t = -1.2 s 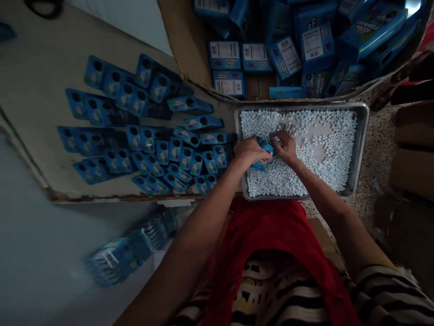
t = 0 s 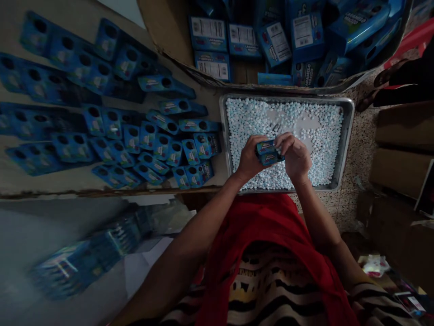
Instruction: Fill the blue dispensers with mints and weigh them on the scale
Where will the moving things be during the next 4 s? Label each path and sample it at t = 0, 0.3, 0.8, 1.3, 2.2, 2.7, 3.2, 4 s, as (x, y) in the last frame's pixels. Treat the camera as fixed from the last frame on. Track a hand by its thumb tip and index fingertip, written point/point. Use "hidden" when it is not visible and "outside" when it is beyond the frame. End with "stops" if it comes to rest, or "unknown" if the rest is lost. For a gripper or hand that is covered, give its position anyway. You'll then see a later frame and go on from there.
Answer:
pair of blue mint dispensers: (269, 152) (264, 146) (254, 143) (263, 146) (259, 146) (260, 148) (257, 150) (245, 142)
left hand: (282, 162)/(267, 140) (273, 156)/(259, 133) (264, 154)/(249, 133) (268, 158)/(256, 136) (259, 159)/(257, 133) (258, 154)/(252, 134) (251, 157)/(252, 138) (248, 152)/(241, 129)
right hand: (299, 139)/(284, 153) (271, 172)/(273, 158) (286, 129)/(290, 130) (290, 122)/(280, 134) (267, 157)/(271, 145) (306, 136)/(302, 138) (290, 120)/(286, 132) (286, 122)/(283, 133)

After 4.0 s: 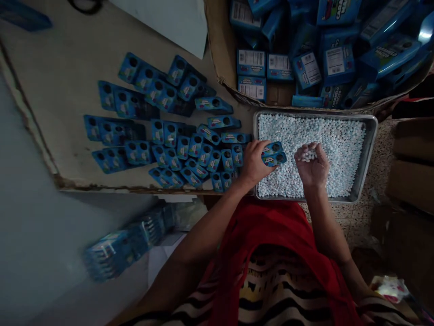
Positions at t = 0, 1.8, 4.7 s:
pair of blue mint dispensers: (273, 154) (84, 90) (84, 90)
left hand: (274, 163)/(271, 143) (71, 60)/(15, 62) unknown
right hand: (316, 140)/(312, 150) (265, 34)/(274, 39) (289, 206)/(282, 177)

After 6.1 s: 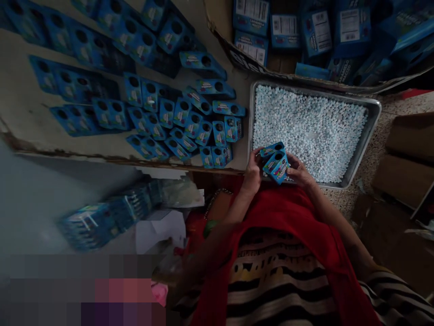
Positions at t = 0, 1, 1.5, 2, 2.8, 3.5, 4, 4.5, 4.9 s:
pair of blue mint dispensers: (275, 163) (253, 157) (245, 161) (237, 166) (284, 121) (306, 142) (292, 134) (290, 136) (287, 136)
right hand: (286, 172)/(282, 154) (276, 142)/(274, 133) (281, 136)/(278, 132) (259, 164)/(257, 160) (330, 147)/(339, 140) (324, 139)/(320, 130) (338, 138)/(334, 136) (345, 124)/(327, 123) (329, 133)/(311, 137)

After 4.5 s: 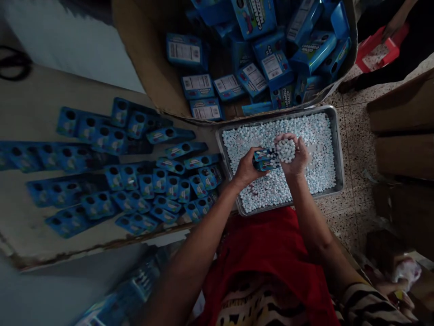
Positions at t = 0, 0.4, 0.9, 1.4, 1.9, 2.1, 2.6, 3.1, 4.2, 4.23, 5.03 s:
pair of blue mint dispensers: (265, 160) (262, 162) (244, 165) (247, 170) (251, 170) (250, 167) (254, 169) (247, 163) (252, 163) (254, 164) (243, 169)
left hand: (268, 171)/(263, 152) (266, 168)/(261, 150) (252, 176)/(239, 160) (258, 178)/(238, 163) (256, 180)/(245, 158) (255, 174)/(245, 157) (255, 176)/(254, 160) (251, 171)/(242, 152) (251, 170)/(248, 153) (252, 169)/(248, 152) (252, 174)/(236, 158)
right hand: (299, 136)/(285, 140) (286, 151)/(274, 159) (279, 135)/(288, 125) (276, 153)/(278, 153) (269, 143)/(262, 148) (270, 146)/(262, 157) (256, 151)/(249, 167) (266, 184)/(266, 168) (276, 146)/(266, 158) (277, 147)/(266, 160) (261, 165)/(265, 156)

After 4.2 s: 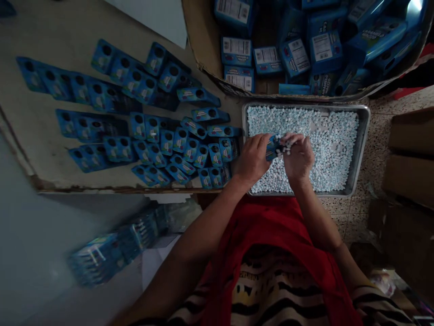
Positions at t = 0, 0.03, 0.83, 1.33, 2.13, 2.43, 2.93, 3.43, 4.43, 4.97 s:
pair of blue mint dispensers: (273, 148) (275, 148) (264, 150) (270, 152) (266, 154) (272, 154) (270, 152) (272, 150) (262, 152) (264, 152)
left hand: (269, 154)/(273, 136) (271, 153)/(273, 135) (271, 158)/(261, 138) (271, 160)/(266, 141) (271, 162)/(266, 142) (279, 164)/(269, 142) (271, 160)/(271, 141) (273, 157)/(270, 139) (269, 165)/(259, 139) (265, 162)/(262, 142)
right hand: (309, 134)/(293, 145) (310, 136)/(293, 147) (278, 152)/(284, 145) (309, 143)/(303, 143) (295, 141)/(298, 146) (294, 153)/(296, 151) (273, 149)/(271, 150) (282, 155)/(273, 156) (287, 151)/(295, 135) (286, 159)/(287, 157)

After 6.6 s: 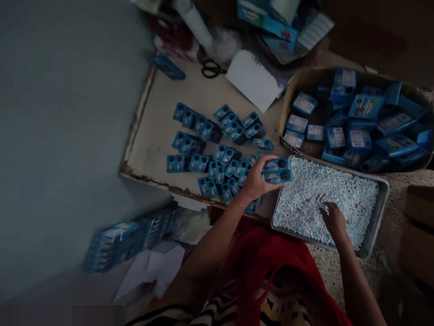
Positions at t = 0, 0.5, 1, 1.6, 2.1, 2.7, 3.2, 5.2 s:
pair of blue mint dispensers: (277, 170) (205, 87) (204, 105) stops
blue mint dispenser: (304, 103) (304, 103) (304, 103) (312, 97) (304, 138) (295, 189) (300, 198) hidden
blue mint dispenser: (315, 132) (315, 132) (317, 133) (321, 134) (306, 157) (326, 189) (320, 199) (304, 226)
left hand: (282, 183)/(276, 159) (218, 93)/(197, 77) (212, 91)/(203, 69) (303, 107)/(313, 92) unknown
right hand: (322, 208)/(321, 204) (318, 206)/(316, 203) (315, 135)/(311, 129) (305, 142)/(325, 122) (314, 152)/(313, 154) (331, 188)/(332, 188) (328, 206)/(327, 195) (301, 233)/(293, 209)

